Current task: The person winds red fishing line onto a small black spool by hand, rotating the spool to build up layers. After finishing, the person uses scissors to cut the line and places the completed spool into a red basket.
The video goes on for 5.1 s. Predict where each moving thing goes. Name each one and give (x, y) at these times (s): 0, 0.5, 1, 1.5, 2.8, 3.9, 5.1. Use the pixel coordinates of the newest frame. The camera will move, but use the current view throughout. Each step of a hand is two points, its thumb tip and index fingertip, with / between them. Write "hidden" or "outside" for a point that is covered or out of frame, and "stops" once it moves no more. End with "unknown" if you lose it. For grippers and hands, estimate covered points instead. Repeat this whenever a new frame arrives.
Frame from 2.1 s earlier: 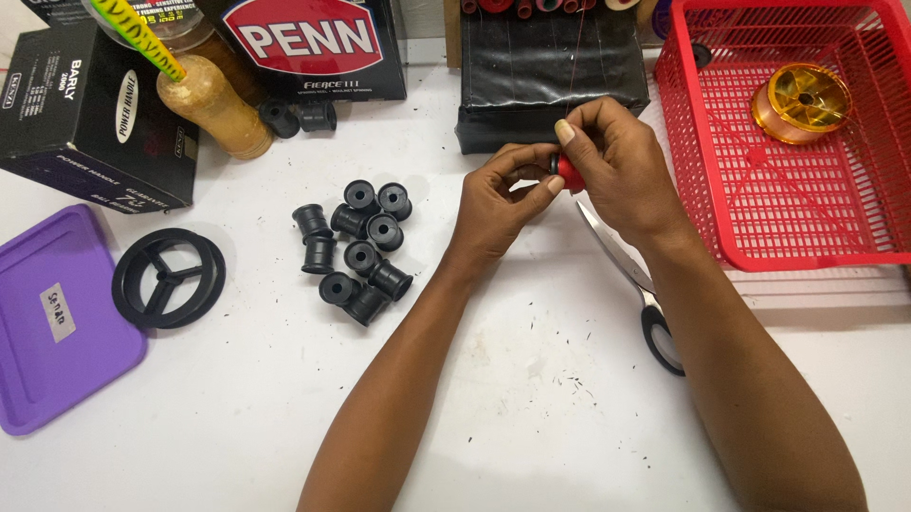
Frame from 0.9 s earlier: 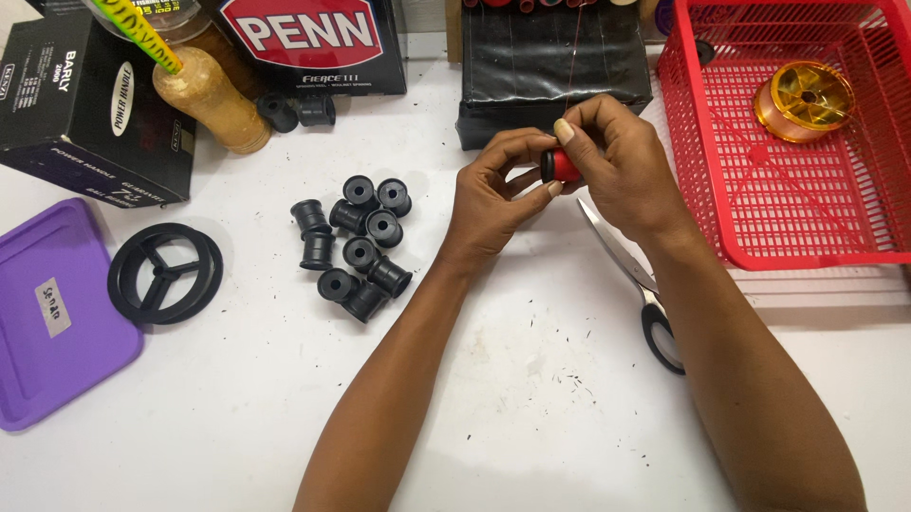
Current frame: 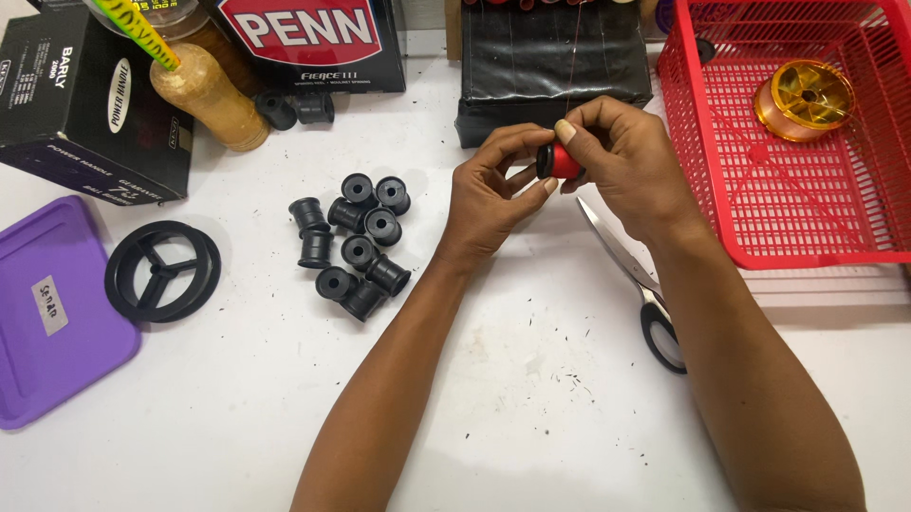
left hand: (556, 182)/(548, 139) (557, 178)/(547, 131) (555, 175)/(544, 128) (557, 176)/(542, 128) (547, 165)/(547, 133) (557, 179)/(540, 127) (549, 168)/(540, 134)

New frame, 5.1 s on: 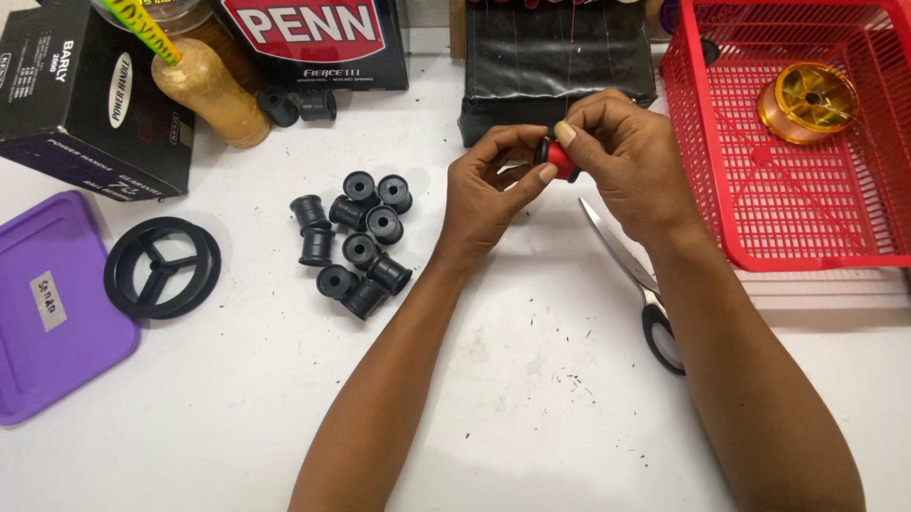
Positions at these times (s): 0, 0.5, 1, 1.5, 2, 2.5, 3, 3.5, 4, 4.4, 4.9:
left hand: (552, 168)/(544, 134) (555, 171)/(542, 131) (554, 168)/(545, 131) (556, 171)/(549, 132) (554, 171)/(545, 133) (560, 177)/(552, 136) (557, 171)/(539, 119) (568, 183)/(553, 127) (564, 175)/(547, 127) (557, 174)/(542, 130) (555, 171)/(543, 132)

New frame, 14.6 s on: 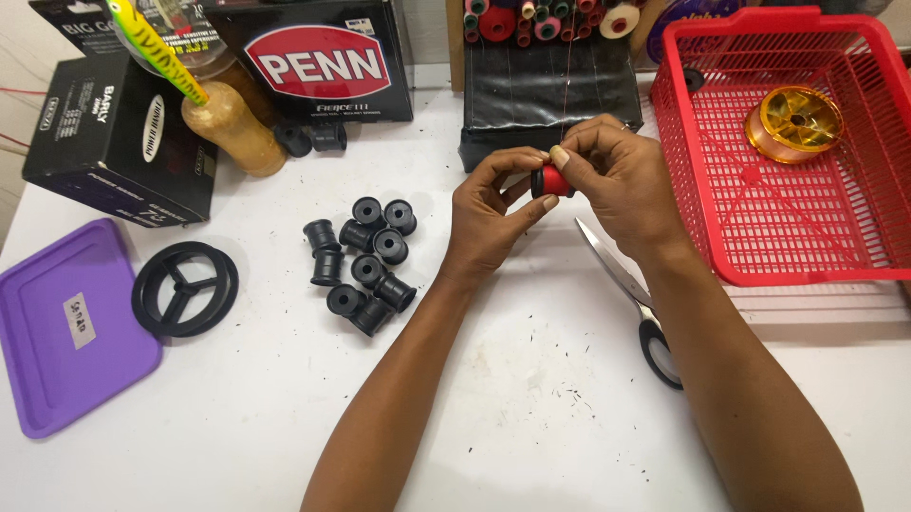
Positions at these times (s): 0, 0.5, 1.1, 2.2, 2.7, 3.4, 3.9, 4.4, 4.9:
left hand: (562, 197)/(541, 163) (548, 194)/(538, 157) (549, 197)/(541, 160) (564, 193)/(548, 137) (547, 180)/(539, 140) (544, 181)/(537, 145) (547, 189)/(542, 146) stops

